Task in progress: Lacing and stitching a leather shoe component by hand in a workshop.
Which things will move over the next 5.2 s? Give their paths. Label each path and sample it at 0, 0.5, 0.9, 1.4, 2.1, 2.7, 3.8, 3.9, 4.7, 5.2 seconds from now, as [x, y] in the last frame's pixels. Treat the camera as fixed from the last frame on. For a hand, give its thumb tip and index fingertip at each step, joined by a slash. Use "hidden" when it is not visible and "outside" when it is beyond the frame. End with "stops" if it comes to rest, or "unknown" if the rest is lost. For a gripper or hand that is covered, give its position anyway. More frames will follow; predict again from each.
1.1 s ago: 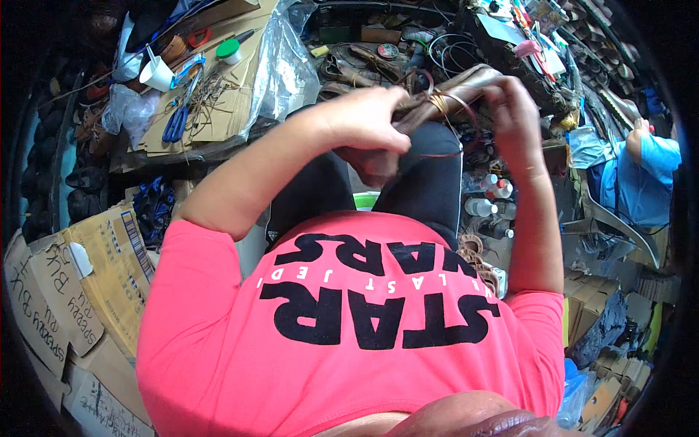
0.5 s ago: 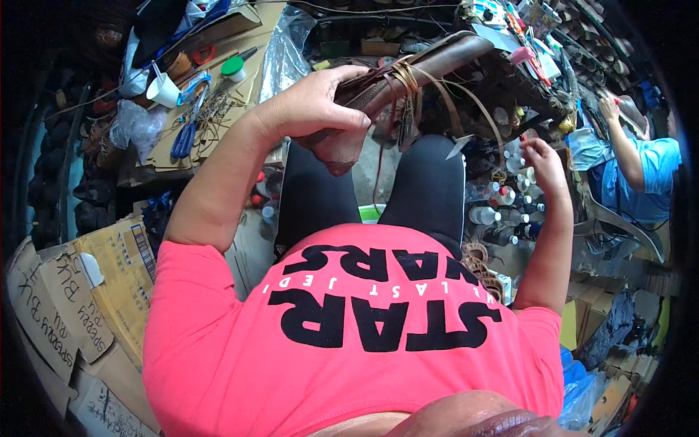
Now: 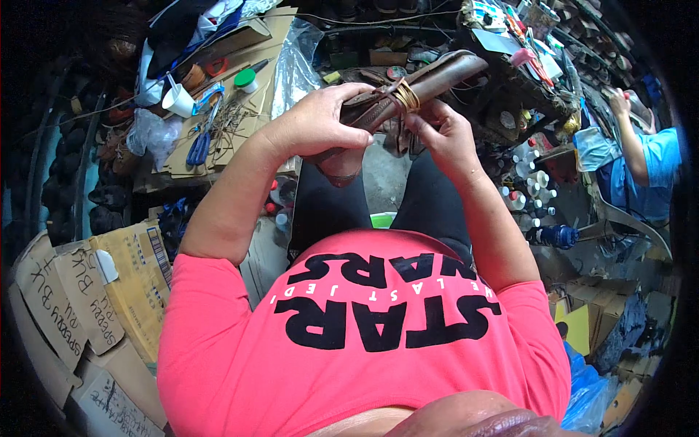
brown leather shoe upper: [393, 103] [373, 103] [378, 108] [339, 92] [432, 175] [413, 181] [412, 177] [410, 177] [406, 200] [409, 187]
tan stitching cord: [407, 98] [442, 101] [405, 106] [548, 175] [461, 235] [438, 195] [436, 203] [443, 199] [434, 227] [434, 227]
left hand: [367, 142]/[375, 96] [325, 144]/[350, 94] [332, 146]/[352, 98] [313, 133]/[314, 79] [428, 223]/[435, 204] [422, 156]/[417, 139] [406, 215]/[408, 174] [392, 185]/[383, 167] [423, 192]/[428, 145] [421, 219]/[403, 164]
right hand: [406, 117]/[406, 105] [520, 122]/[514, 130] [432, 133]/[426, 110] [618, 170]/[615, 165] [572, 216]/[579, 203] [448, 177]/[449, 156] [427, 176]/[433, 182] [436, 167]/[441, 174] [426, 170]/[432, 179] [419, 175]/[425, 169]

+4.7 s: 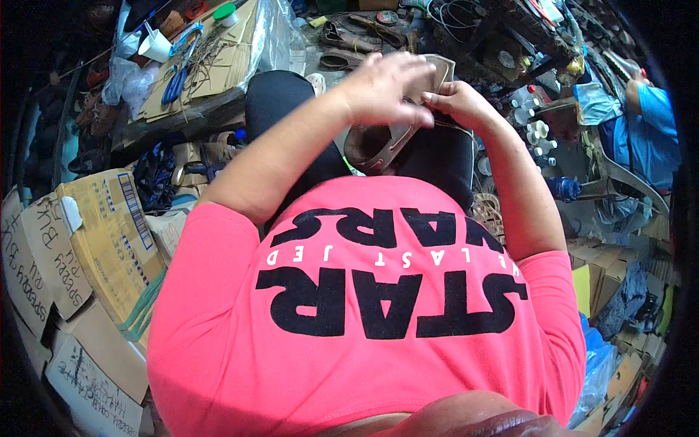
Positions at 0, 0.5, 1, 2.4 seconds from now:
tan stitching cord: [450, 125] [450, 125] [450, 125] [444, 80]
left hand: [418, 114]/[421, 66] [416, 147]/[395, 90] [413, 142]/[395, 85] [403, 116]/[398, 108]
right hand: [420, 93]/[427, 105] [412, 101]/[419, 98] [408, 96]/[415, 92] [469, 51]/[457, 41]

